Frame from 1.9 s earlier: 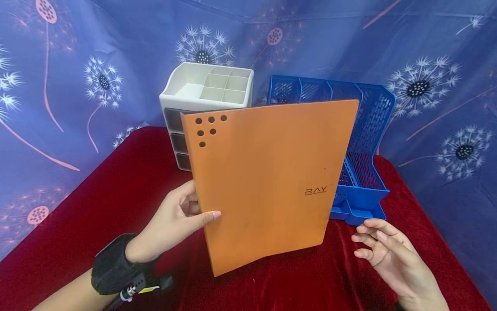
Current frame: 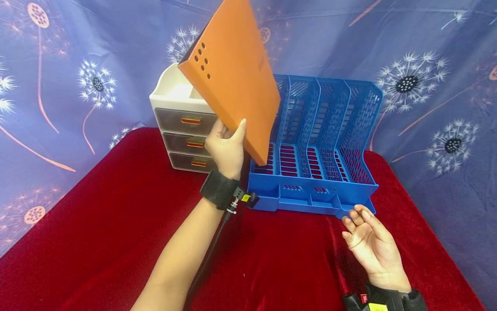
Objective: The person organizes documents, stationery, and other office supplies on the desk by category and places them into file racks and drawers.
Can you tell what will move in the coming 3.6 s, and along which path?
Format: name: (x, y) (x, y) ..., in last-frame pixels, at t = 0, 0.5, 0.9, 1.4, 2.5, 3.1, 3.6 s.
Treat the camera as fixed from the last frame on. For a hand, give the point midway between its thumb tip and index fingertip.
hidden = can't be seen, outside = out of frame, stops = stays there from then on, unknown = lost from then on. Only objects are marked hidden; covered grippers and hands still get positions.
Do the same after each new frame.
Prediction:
orange file folder: (239, 79) (246, 95) (252, 103) (258, 110) (257, 116) (257, 117) hidden
left hand: (244, 113) (253, 124) (262, 132) (268, 139) (266, 140) (264, 141) unknown

